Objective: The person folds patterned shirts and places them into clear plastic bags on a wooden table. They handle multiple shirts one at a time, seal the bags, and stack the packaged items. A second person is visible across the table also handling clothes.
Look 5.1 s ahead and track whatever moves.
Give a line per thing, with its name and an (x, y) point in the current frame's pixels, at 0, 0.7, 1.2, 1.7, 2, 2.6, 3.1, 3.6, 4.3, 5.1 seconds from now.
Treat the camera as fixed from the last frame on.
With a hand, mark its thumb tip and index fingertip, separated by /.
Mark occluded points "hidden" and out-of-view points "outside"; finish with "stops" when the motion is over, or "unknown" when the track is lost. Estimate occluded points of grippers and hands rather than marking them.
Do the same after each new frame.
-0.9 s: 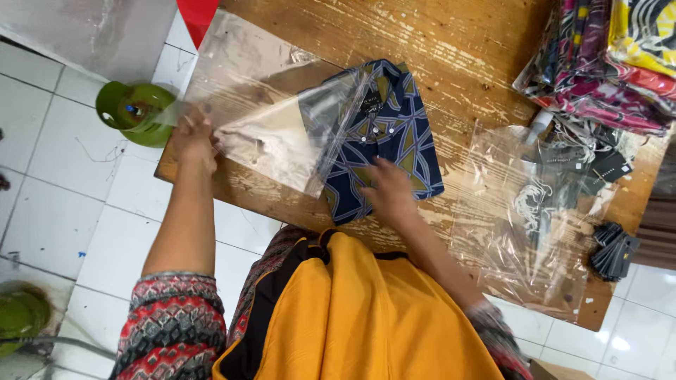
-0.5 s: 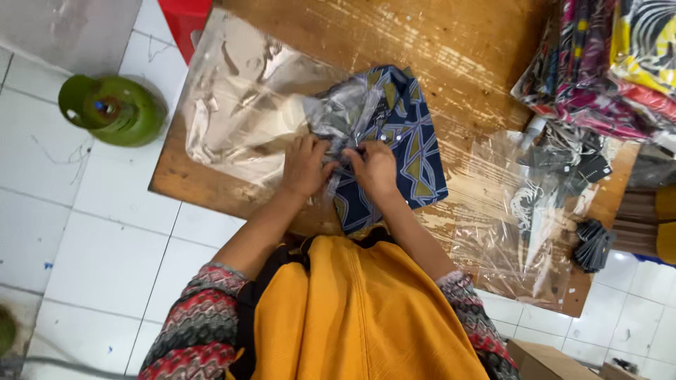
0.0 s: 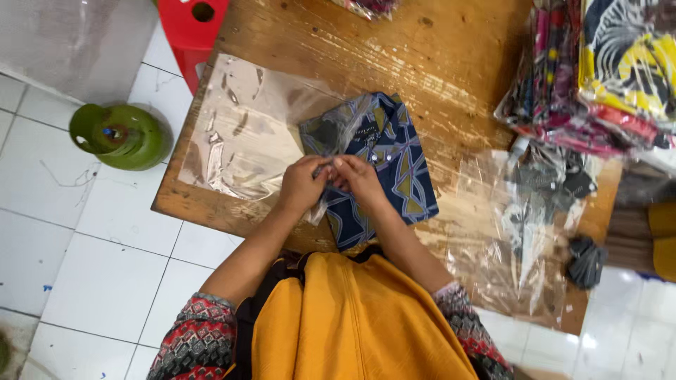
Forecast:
navy patterned folded shirt: (372, 169) (372, 169) (360, 170) (375, 186) (376, 189) (415, 204) (410, 207) (427, 191) (406, 202) (447, 196)
clear plastic bag: (272, 132) (260, 145) (236, 136) (295, 127) (303, 133) (244, 143) (232, 169) (269, 133) (275, 148) (263, 165)
left hand: (327, 170)/(324, 160) (259, 198)/(258, 199) (282, 185)/(280, 188) (312, 190)/(321, 185) (330, 194)/(327, 189) (295, 205)/(300, 215) (261, 225)/(251, 216) (306, 195)/(313, 183) (331, 202)/(331, 194) (313, 206)/(315, 190)
right hand: (337, 164)/(334, 162) (326, 181)/(315, 177) (394, 153)/(413, 137) (385, 192)/(397, 175) (372, 202)/(379, 189) (407, 207)/(410, 194) (399, 206)/(416, 191) (413, 204)/(424, 200) (416, 208)/(425, 194) (446, 213)/(447, 203)

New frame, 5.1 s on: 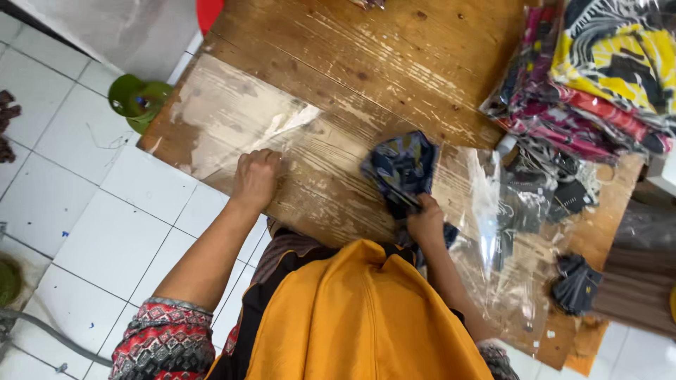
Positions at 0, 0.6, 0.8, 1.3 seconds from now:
navy patterned folded shirt: (407, 187) (349, 191) (350, 181) (341, 160)
clear plastic bag: (235, 125) (268, 127) (294, 117) (316, 96)
left hand: (275, 172)/(280, 158) (287, 168)/(308, 149) (298, 178)/(323, 166) (289, 159)/(295, 146)
right hand: (411, 209)/(413, 200) (382, 197)/(363, 174) (379, 185)/(360, 139) (357, 169)/(356, 158)

